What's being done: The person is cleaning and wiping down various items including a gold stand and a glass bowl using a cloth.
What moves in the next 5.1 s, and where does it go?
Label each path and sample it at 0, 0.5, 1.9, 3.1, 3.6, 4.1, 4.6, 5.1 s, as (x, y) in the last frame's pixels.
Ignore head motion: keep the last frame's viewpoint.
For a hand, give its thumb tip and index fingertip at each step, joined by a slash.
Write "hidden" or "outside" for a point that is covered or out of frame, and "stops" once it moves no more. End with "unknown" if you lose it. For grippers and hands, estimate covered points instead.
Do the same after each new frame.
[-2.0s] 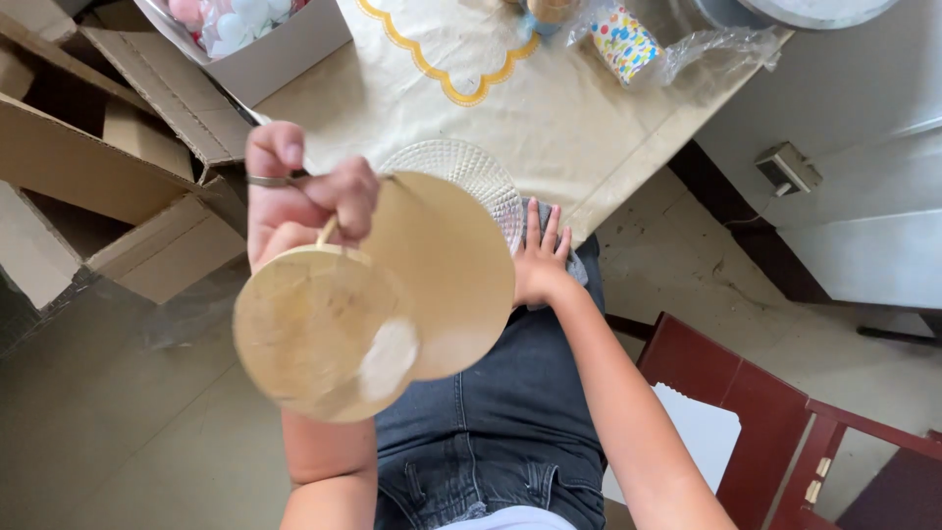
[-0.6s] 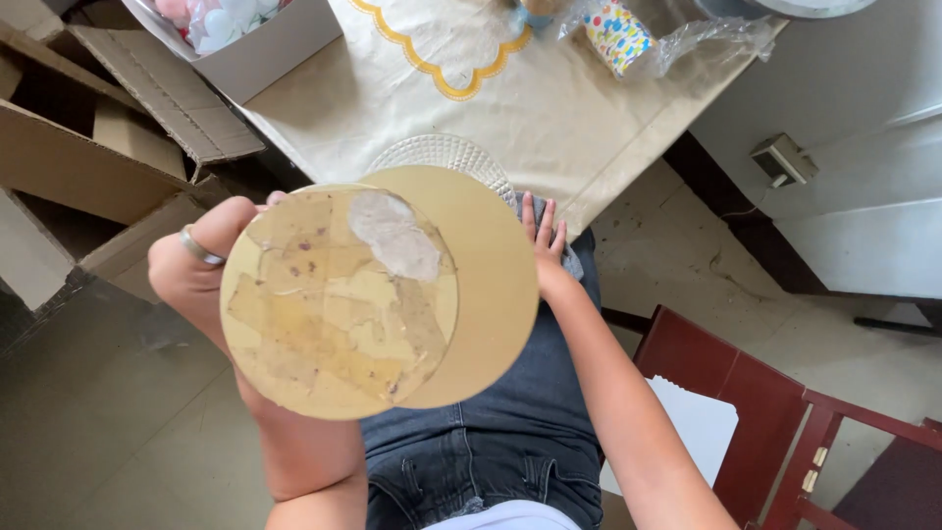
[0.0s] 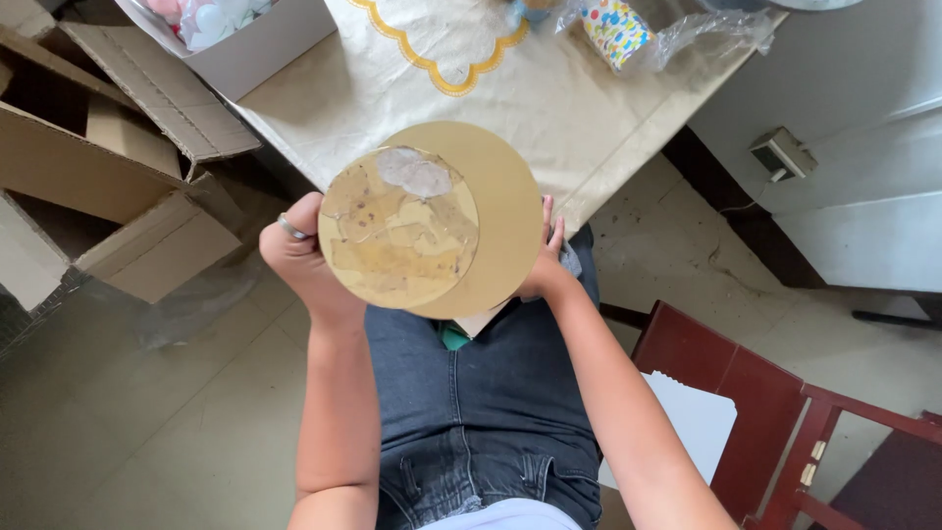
left hand: (360, 199)/(338, 241) (371, 199)/(367, 223) (393, 187)/(392, 183) (389, 223)/(356, 186) (360, 194)/(360, 168) (339, 187)/(356, 176) (348, 188)/(362, 175) (356, 188)/(363, 173)
right hand: (492, 293)/(495, 215) (490, 282)/(492, 218) (492, 313)/(510, 207) stops

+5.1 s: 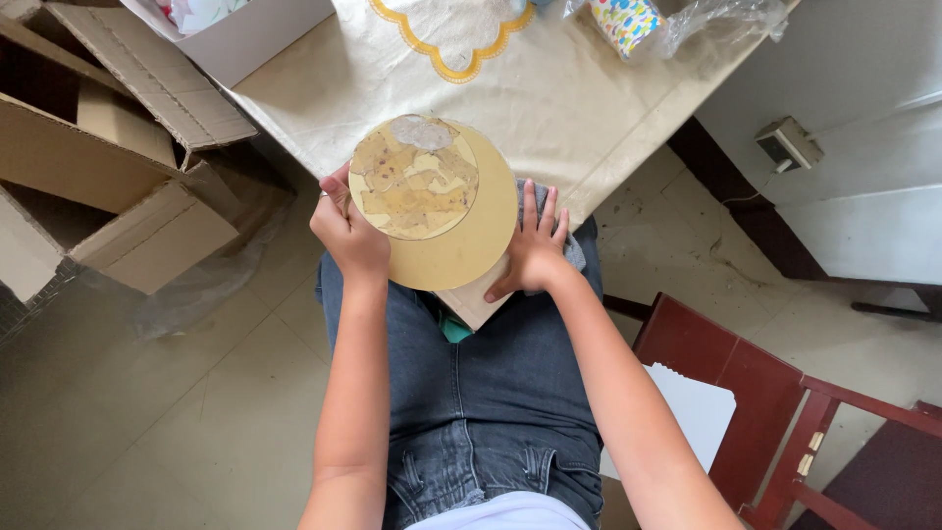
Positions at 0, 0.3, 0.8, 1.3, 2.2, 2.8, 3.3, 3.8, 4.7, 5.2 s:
left hand: (351, 175)/(359, 160) (340, 169)/(362, 156) (331, 170)/(365, 155) (368, 177)/(358, 151) (361, 186)/(357, 154) (357, 187)/(354, 155) (360, 185)/(357, 154) (368, 190)/(353, 167) (407, 237)/(399, 217) (405, 237)/(345, 206)

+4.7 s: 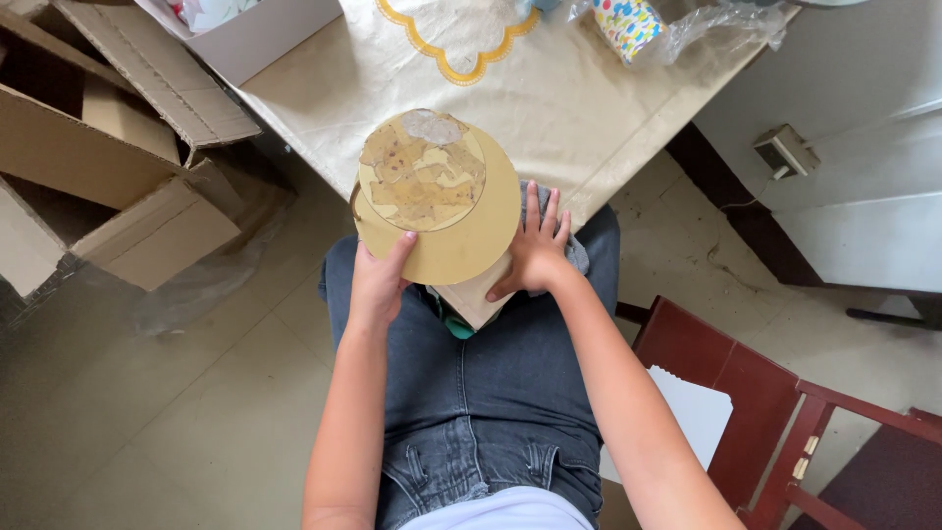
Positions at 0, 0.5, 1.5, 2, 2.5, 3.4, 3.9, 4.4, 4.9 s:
left hand: (411, 233)/(403, 215) (409, 234)/(351, 202) (398, 210)/(356, 173) (396, 208)/(355, 173) (398, 204)/(356, 171) (397, 204)/(354, 170) (401, 204)/(355, 169) (399, 205)/(352, 187) (408, 232)/(399, 214)
right hand: (492, 303)/(509, 198) (492, 305)/(507, 199) (493, 305)/(509, 199) (529, 219)/(514, 194) (510, 229)/(507, 197) (519, 214)/(521, 186) (522, 212)/(526, 184) (513, 219)/(510, 192) (514, 220)/(510, 194)

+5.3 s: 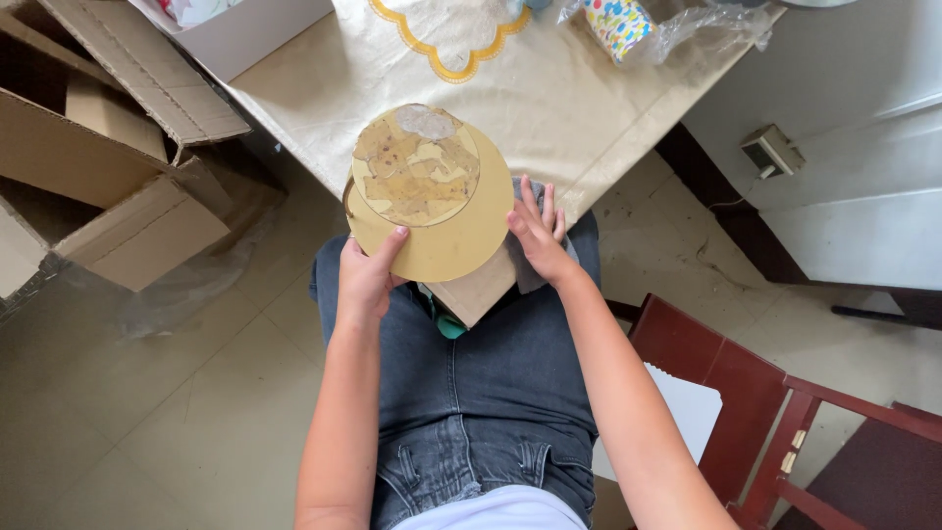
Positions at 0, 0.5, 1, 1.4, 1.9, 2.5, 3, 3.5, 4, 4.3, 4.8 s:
gold two-tier stand: (430, 193) (425, 186) (397, 83) (387, 25) outside outside outside outside outside stops
left hand: (401, 228)/(396, 216) (397, 223)/(391, 213) (379, 129)/(373, 128) (369, 47)/(360, 52) outside outside outside unknown
right hand: (508, 217)/(504, 190) (519, 213)/(504, 191) (496, 219)/(493, 195) (455, 217)/(490, 178) (453, 214)/(485, 177) (452, 215)/(482, 179) (452, 211)/(481, 173) (455, 211)/(484, 173) (456, 213)/(484, 173) stops

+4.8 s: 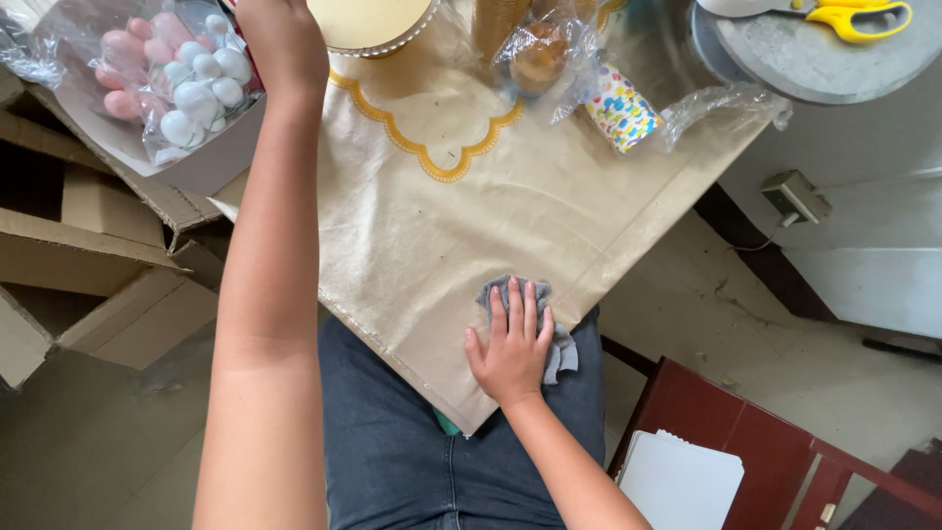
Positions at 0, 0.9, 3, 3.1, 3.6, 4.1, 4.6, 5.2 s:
gold two-tier stand: (365, 18) (365, 18) (346, 8) stops
gray cloth: (524, 322) (524, 322) (524, 322) (524, 322) (524, 322) (524, 322) (539, 322) (506, 398)
wrapped stack of cups with blue top: (496, 26) (496, 26) hidden (496, 4) (478, 110) (458, 296) (470, 357) (466, 360)
right hand: (470, 330)/(496, 290) (471, 330)/(497, 289) (481, 323)/(505, 281) (482, 324)/(506, 282) (485, 329)/(510, 288) (489, 334)/(514, 294) (496, 332)/(512, 292) (510, 417)/(499, 368)

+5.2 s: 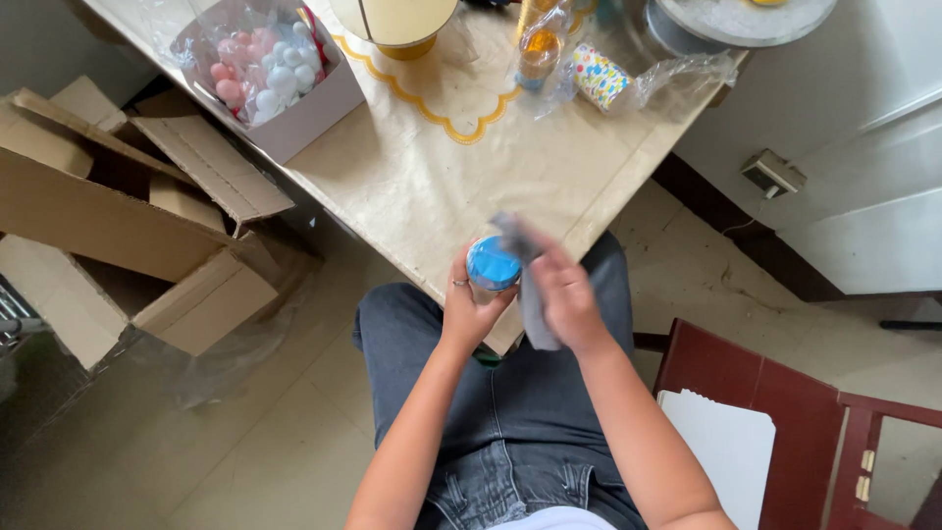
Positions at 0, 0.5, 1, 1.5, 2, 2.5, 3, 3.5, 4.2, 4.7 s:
gray cloth: (527, 277) (453, 244) (483, 270) (484, 271) (480, 261) (481, 253) (478, 264) stops
wrapped stack of cups with blue top: (492, 266) (474, 283) (474, 290) (475, 277) (476, 275) (476, 277) (476, 282) (472, 286) hidden hidden
left hand: (513, 290)/(474, 243) (495, 283)/(474, 258) (504, 291)/(475, 248) (504, 294)/(469, 249) (505, 295)/(471, 248) (497, 293)/(468, 248) (495, 293)/(472, 253) (494, 294)/(471, 253) (496, 288)/(488, 262) (498, 289)/(479, 251)
right hand: (531, 262)/(519, 227) (457, 267)/(446, 211) (450, 214)/(465, 233) (459, 201)/(473, 227) (462, 200)/(472, 221) (486, 225)/(478, 217) (481, 248)/(485, 243) (466, 296)/(477, 251) (470, 286)/(479, 271) (468, 287)/(481, 275)

